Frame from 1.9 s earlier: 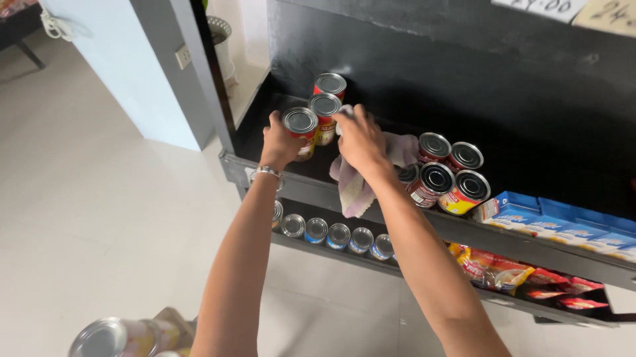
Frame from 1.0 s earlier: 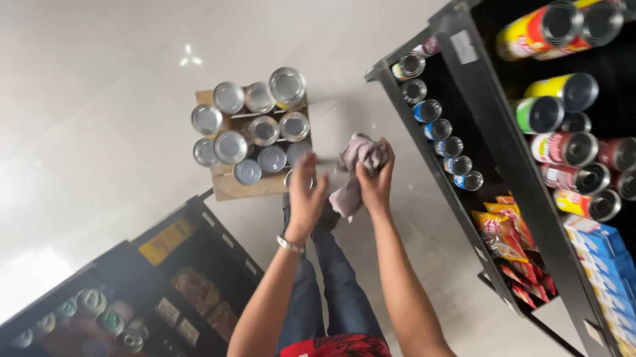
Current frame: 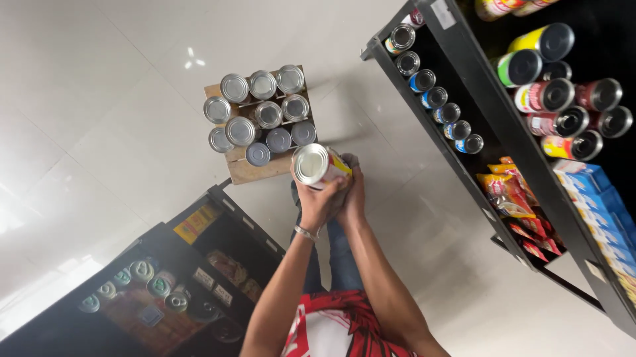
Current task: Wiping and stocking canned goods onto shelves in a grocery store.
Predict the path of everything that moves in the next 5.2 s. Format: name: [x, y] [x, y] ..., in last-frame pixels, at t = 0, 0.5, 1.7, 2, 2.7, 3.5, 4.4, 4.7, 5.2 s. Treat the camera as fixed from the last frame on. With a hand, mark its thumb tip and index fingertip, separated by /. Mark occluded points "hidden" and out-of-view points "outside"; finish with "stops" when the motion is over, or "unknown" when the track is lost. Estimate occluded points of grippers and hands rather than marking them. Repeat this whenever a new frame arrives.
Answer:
pale purple cleaning cloth: [347, 167] [375, 210] [525, 252] [474, 273] [511, 232] [434, 151] [487, 95] [479, 104] [471, 88]
red and yellow can: [320, 166] [336, 167] [401, 226] [411, 207] [440, 200] [383, 139] [458, 57] [481, 43] [475, 38]
left hand: [344, 183]/[305, 156] [352, 192]/[339, 161] [439, 299]/[453, 242] [433, 261]/[448, 227] [493, 285]/[460, 201] [409, 162]/[390, 120] [467, 89]/[464, 45] [485, 75]/[492, 29] [472, 60]/[492, 15]
right hand: [356, 165]/[343, 157] [376, 233]/[406, 200] [470, 255]/[513, 243] [501, 284]/[497, 217] [517, 263]/[513, 224] [411, 166]/[439, 152] [463, 95]/[504, 76] [482, 98]/[532, 89] [467, 85]/[509, 62]

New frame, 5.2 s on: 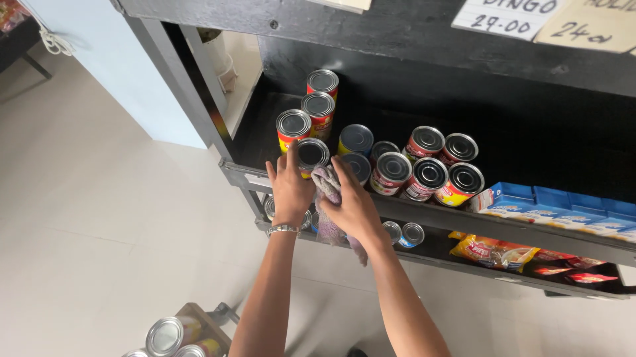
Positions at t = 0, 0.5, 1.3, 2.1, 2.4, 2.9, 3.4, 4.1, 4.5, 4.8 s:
pale purple cleaning cloth: [329, 198] [318, 194] [318, 201] [295, 333] outside outside outside outside outside hidden
red and yellow can: [293, 130] [293, 130] [302, 142] [289, 201] stops
red and yellow can: [311, 157] [304, 232] stops
left hand: [314, 175]/[292, 138] [305, 172]/[291, 138] [303, 147]/[282, 128] [263, 347]/[268, 313] outside outside outside outside outside unknown
right hand: [323, 199]/[337, 157] [315, 199]/[330, 157] [315, 204]/[331, 163] [289, 350]/[298, 310] outside/[281, 346] outside/[277, 353] outside outside unknown

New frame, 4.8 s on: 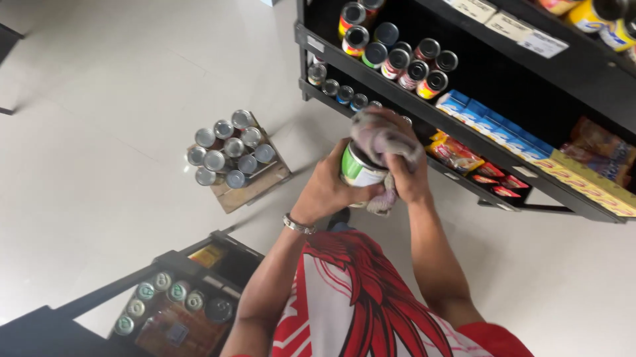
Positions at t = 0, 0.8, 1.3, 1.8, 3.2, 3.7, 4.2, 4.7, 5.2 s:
pale purple cleaning cloth: [386, 147] [439, 158] [410, 154] [414, 164] [396, 125] [363, 127] [356, 102] [351, 89] [347, 86]
green-labelled can: [363, 166] [403, 167] [378, 126] [407, 131] [353, 158] [344, 105] [337, 103] [362, 50] [365, 49]
left hand: [381, 193]/[365, 143] [402, 158]/[408, 153] [380, 124]/[364, 113] [417, 141]/[391, 87] [352, 154]/[355, 140] [353, 115]/[338, 86] [345, 113]/[333, 85] [363, 61]/[359, 29] [367, 60]/[362, 28]
right hand: [389, 148]/[388, 107] [442, 160]/[420, 139] [423, 144]/[410, 129] [444, 142]/[421, 125] [416, 112]/[393, 109] [355, 127]/[364, 119] [350, 111]/[363, 85] [347, 86]/[374, 67] [342, 81]/[369, 66]

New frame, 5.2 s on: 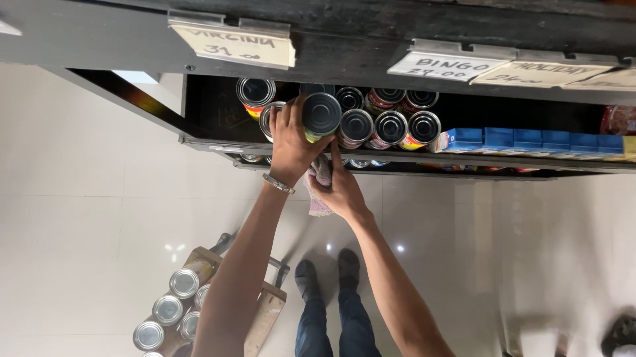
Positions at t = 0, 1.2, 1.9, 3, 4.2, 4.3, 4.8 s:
pale purple cleaning cloth: [320, 183] [307, 242] [265, 268] [288, 303] [466, 352] outside outside
green-labelled can: [320, 116] [326, 128] stops
blue and yellow can: [244, 315] [244, 315] [244, 315] [270, 343] outside outside outside
left hand: [333, 136]/[302, 94] [296, 277]/[282, 247] [278, 299]/[260, 305] [290, 353]/[254, 341] outside outside outside/[326, 347]
right hand: [309, 180]/[339, 138] [306, 250]/[300, 235] [259, 269]/[260, 265] [302, 313]/[286, 303] outside/[450, 322] outside outside

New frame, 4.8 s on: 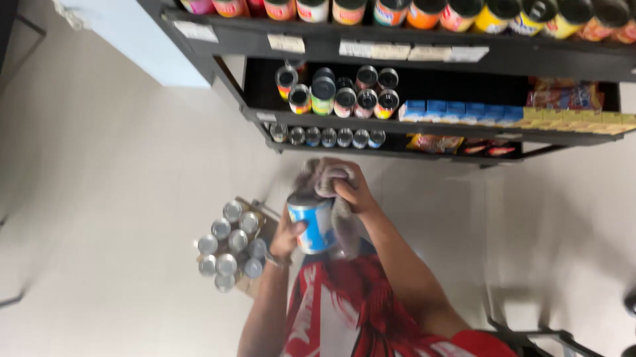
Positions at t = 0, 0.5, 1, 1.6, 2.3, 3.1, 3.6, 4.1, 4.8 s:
pale purple cleaning cloth: [331, 188] [324, 193] [334, 170] [335, 139] [331, 43] [334, 67] [334, 76] [296, 194] [282, 239]
blue and yellow can: [312, 224] [296, 173] [311, 161] [320, 147] [314, 71] [319, 84] [296, 111] stops
left hand: [303, 222]/[304, 192] [307, 179]/[285, 167] [321, 168]/[300, 154] [331, 154]/[309, 128] [320, 56]/[303, 34] [320, 71]/[316, 63] [305, 76]/[305, 69] [269, 207]/[268, 203] [259, 256]/[240, 269]
right hand: [335, 187]/[322, 184] [321, 190]/[325, 178] [326, 170]/[332, 157] [330, 151]/[325, 136] [340, 53]/[325, 41] [337, 72]/[328, 60] [337, 84]/[336, 61] [296, 187]/[296, 180] [277, 237]/[277, 230]

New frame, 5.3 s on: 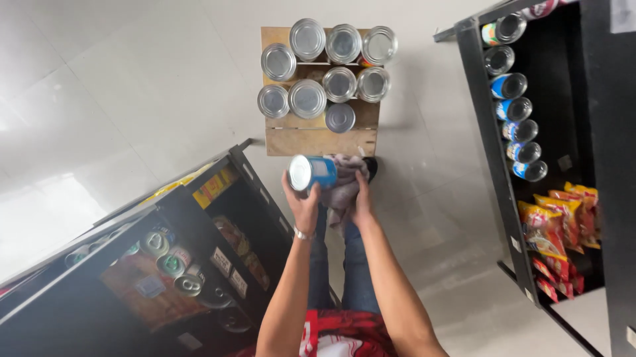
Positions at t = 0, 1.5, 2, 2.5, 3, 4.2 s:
pale purple cleaning cloth: [344, 183] outside outside outside outside outside
blue and yellow can: [312, 173] outside outside outside hidden outside
left hand: [318, 184]/[289, 168] outside outside [573, 308]/outside unknown
right hand: [359, 172]/[345, 168] outside outside outside outside outside

